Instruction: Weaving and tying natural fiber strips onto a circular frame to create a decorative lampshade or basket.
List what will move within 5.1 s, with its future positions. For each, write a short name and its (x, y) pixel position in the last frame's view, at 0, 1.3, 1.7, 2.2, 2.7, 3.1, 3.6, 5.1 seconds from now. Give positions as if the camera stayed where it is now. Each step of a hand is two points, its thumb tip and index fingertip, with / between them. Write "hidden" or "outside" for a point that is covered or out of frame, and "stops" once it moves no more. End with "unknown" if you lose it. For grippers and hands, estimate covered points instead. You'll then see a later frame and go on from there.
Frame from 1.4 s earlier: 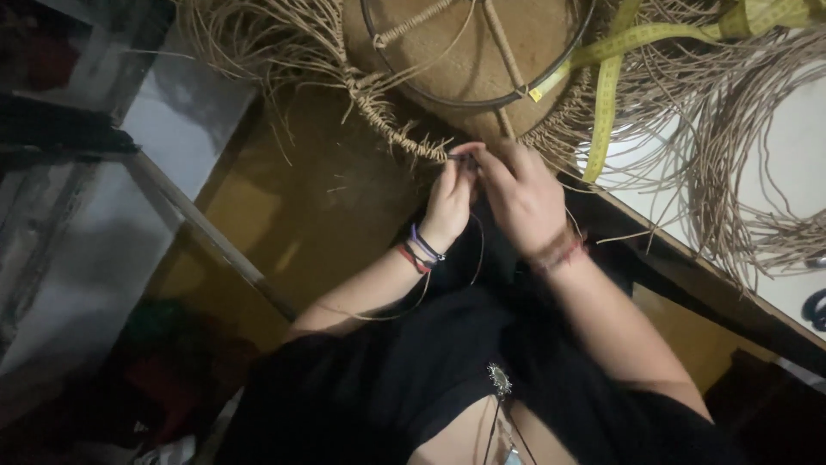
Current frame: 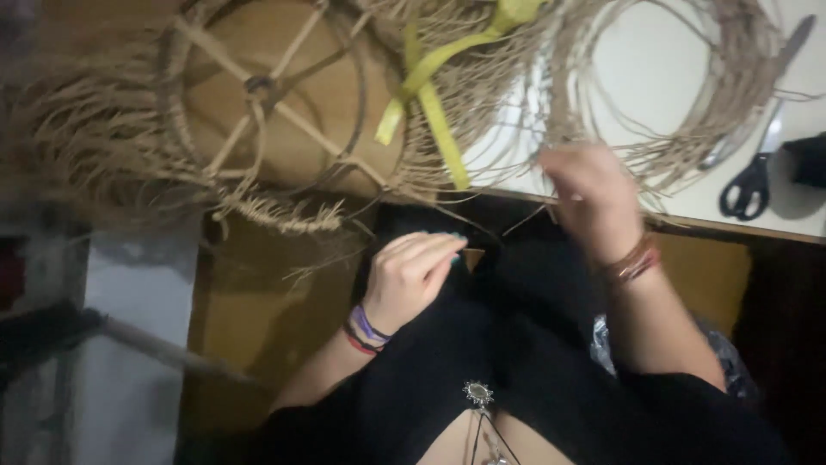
tan fiber strand: hidden (580, 247) (632, 270) (561, 286) (551, 281) (518, 302) (523, 288) (384, 224)
left hand: (457, 255)/(467, 242) (497, 134)/(512, 145) (380, 112)/(396, 118) (555, 249)/(574, 244) (468, 208)/(488, 223) (435, 177)/(452, 183) (382, 210)/(393, 215) (404, 276)/(402, 276)
right hand: (552, 171)/(535, 159) (631, 207)/(608, 223) (625, 270)/(614, 279) (567, 284)/(550, 292) (559, 280)/(542, 288) (522, 301)/(516, 309) (526, 284)/(525, 289) (401, 249)/(385, 249)

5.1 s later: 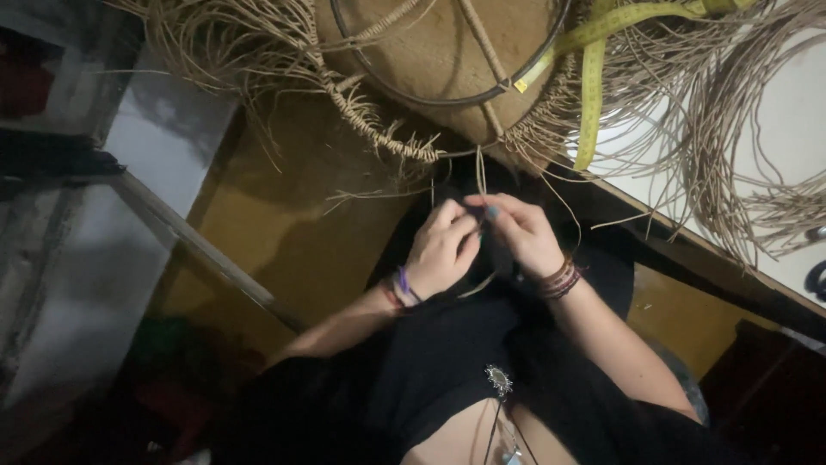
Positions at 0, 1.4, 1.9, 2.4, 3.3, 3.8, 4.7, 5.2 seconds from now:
tan fiber strand: (480, 174) (466, 182) (458, 159) (453, 174) (434, 215) hidden hidden hidden
tan fiber strand: hidden hidden hidden hidden hidden hidden outside (666, 279)
left hand: (479, 236)/(477, 235) (408, 145)/(423, 188) (353, 99)/(366, 139) (461, 240)/(459, 258) (420, 201)/(404, 211) (476, 251)/(504, 210) (683, 182)/(711, 185) (624, 112)/(637, 131)
right hand: (490, 207)/(471, 201) (471, 182)/(471, 186) (478, 163)/(491, 188) (463, 200)/(457, 202) (449, 158)/(460, 155) (574, 201)/(570, 180) outside (722, 257)/(698, 254)

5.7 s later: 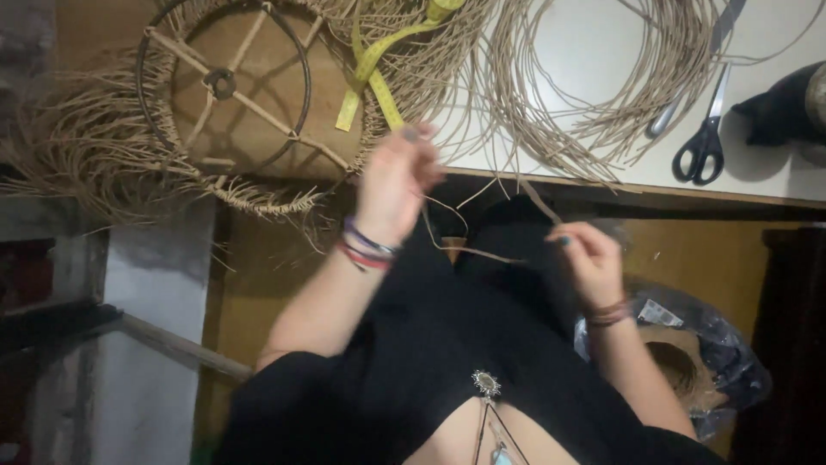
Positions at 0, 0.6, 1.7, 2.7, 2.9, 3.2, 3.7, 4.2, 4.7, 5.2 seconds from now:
tan fiber strand: (547, 217) (506, 241) (502, 253) (347, 197) (360, 196) (358, 200) (353, 203) (338, 207) (344, 213) (347, 204)
left hand: (418, 138)/(422, 131) (455, 174)/(466, 169) (370, 111)/(384, 100) (358, 205)/(352, 204) (353, 224)/(351, 216) (329, 230)/(336, 227) (333, 184)/(322, 159) (321, 251)/(298, 210) (249, 187)/(270, 213) (223, 184)/(243, 209)
right hand: (563, 236)/(552, 238) (518, 245)/(504, 251) (513, 265)/(509, 272) (326, 189)/(327, 188) (360, 216)/(347, 204) (376, 234)/(370, 225) (350, 214)/(348, 213) (348, 217)/(340, 224) (357, 214)/(369, 223) (377, 202)/(389, 214)

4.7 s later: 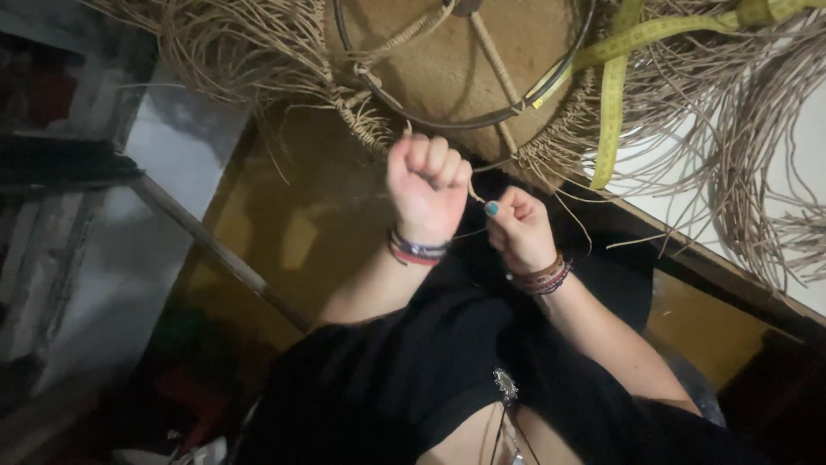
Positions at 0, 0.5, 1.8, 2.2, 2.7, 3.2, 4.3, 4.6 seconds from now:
tan fiber strand: (475, 195) (469, 177) (427, 189) (427, 189) (427, 189) (427, 189) hidden hidden
tan fiber strand: hidden hidden hidden hidden outside outside (726, 339) (726, 331)
left hand: (407, 133)/(414, 172) (371, 112)/(378, 150) (594, 296)/(593, 298) (689, 268)/(678, 273) (736, 233)/(734, 240) (776, 216)/(777, 219) (659, 75)/(674, 100) (702, 217)/(724, 211)
right hand: (489, 203)/(497, 218) (492, 184)/(501, 203) outside/(823, 179) (817, 80)/(804, 84) outside outside (794, 324)/(773, 316) (727, 337)/(712, 329)

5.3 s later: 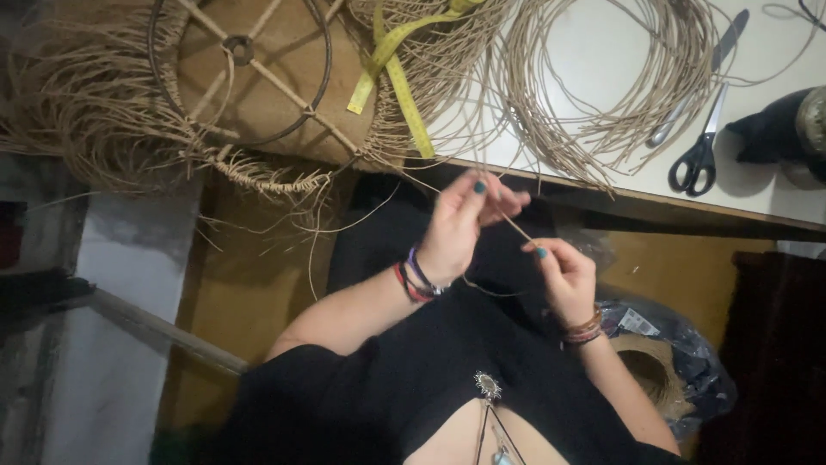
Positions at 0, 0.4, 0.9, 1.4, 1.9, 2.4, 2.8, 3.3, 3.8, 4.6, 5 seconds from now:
tan fiber strand: (529, 240) (508, 256) (507, 251) (475, 234) (350, 177) (365, 188) (359, 182) (342, 187) (339, 193) (350, 188) (358, 239)
left hand: (482, 179)/(500, 196) (424, 110)/(440, 111) (421, 113)/(431, 113) (381, 199)/(396, 189) (373, 202)/(353, 175) (366, 226)/(367, 224) (340, 170)/(347, 174) (322, 209)/(329, 194) (282, 179)/(316, 197) (274, 203)/(296, 232) (346, 227)/(354, 221)
right hand: (541, 247)/(528, 248) (516, 265)/(507, 272) (512, 257)/(515, 268) (493, 235)/(475, 227) (345, 166)/(346, 160) (376, 205)/(362, 200) (359, 186)/(352, 173) (358, 194)/(353, 201) (349, 193)/(350, 192) (371, 186)/(382, 202) (368, 245)/(366, 253)

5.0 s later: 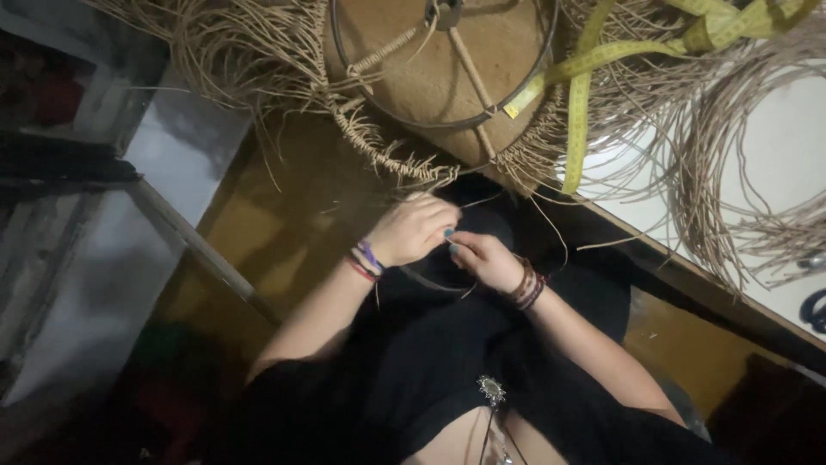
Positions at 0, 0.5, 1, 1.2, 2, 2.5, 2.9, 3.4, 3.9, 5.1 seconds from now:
tan fiber strand: (445, 239) (392, 190) (385, 205) stops
tan fiber strand: hidden hidden hidden hidden (748, 133) outside (694, 314) (661, 340) (636, 343) (550, 269)
left hand: (451, 230)/(456, 225) (402, 248)/(421, 221) (628, 278)/(644, 274) (672, 268)/(686, 268) (692, 200)/(716, 183) (703, 202)/(730, 196) (669, 143)/(677, 164) (653, 215)/(671, 215) (630, 263)/(643, 280) (466, 214)/(471, 177)
right hand: (452, 248)/(446, 254) (639, 265)/(629, 248) (739, 154)/(723, 137) (761, 143)/(770, 119) (739, 136)/(733, 128) outside (752, 311)/(714, 297) (662, 346)/(636, 344) (636, 344)/(612, 354) (575, 278)/(558, 261)

